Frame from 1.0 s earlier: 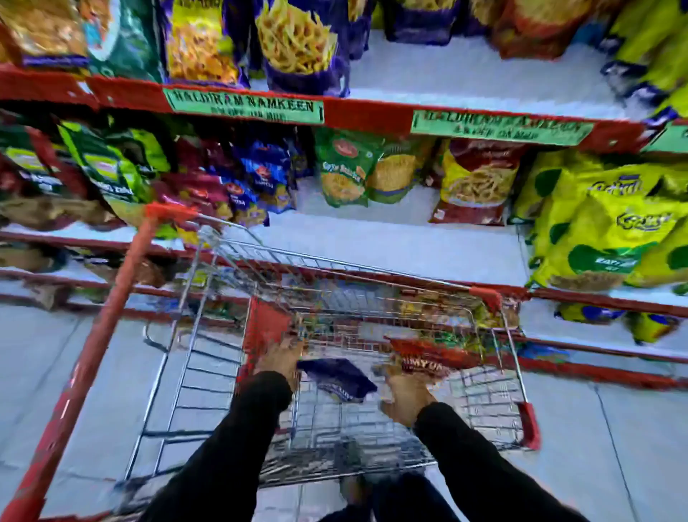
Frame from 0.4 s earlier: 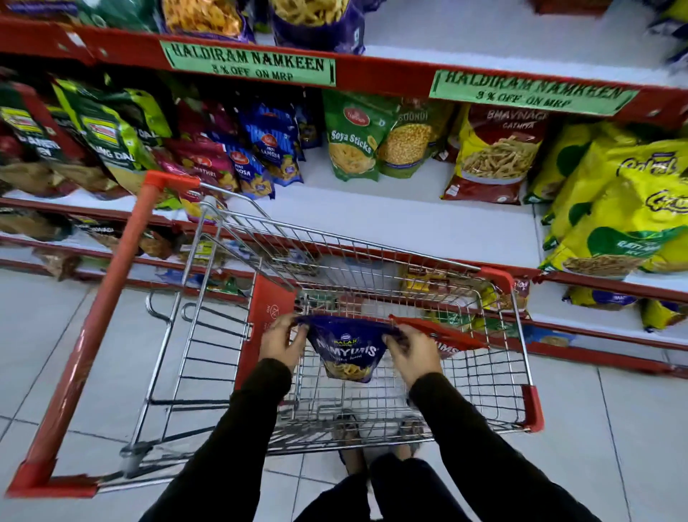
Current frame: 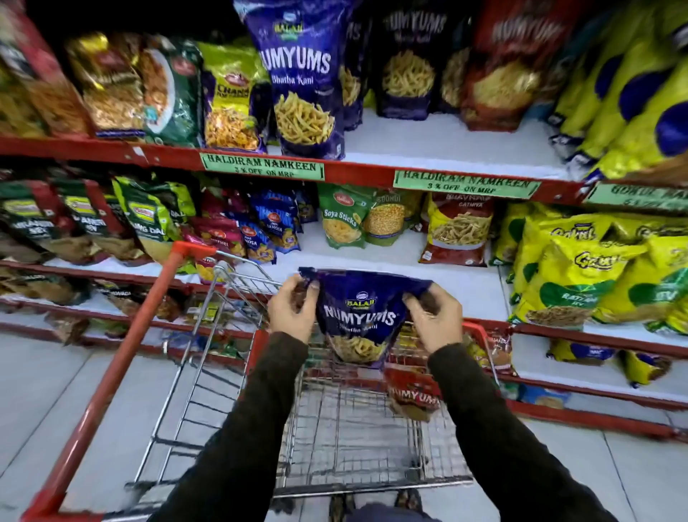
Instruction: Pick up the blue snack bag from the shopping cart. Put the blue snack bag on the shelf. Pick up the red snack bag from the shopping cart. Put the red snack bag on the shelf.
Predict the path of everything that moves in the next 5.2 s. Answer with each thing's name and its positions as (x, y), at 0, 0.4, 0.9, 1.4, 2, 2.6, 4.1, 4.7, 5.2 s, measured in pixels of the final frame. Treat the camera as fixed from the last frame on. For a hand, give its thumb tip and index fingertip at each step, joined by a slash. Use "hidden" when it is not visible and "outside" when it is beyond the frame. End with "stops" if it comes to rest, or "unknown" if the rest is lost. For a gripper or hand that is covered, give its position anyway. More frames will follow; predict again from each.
blue Numyums snack bag: (361, 317) (436, 168) (454, 65) (418, 64) (413, 79) (405, 82) stops
red Numyums snack bag: (414, 392) (414, 392) hidden hidden hidden hidden (470, 306) (605, 81) (573, 48)
left hand: (319, 281)/(319, 285) (373, 108)/(367, 105) outside (377, 48)/(371, 66) (369, 102)/(362, 102) (375, 147)/(362, 127) (412, 279)/(407, 276) (523, 33)/(531, 44) (517, 7)/(511, 20)
right hand: (405, 298)/(404, 289) (503, 118)/(505, 114) outside (454, 33)/(453, 56) (456, 97)/(442, 97) (454, 157)/(452, 147) (503, 293)/(512, 306) (649, 46)/(649, 53) (608, 32)/(611, 24)

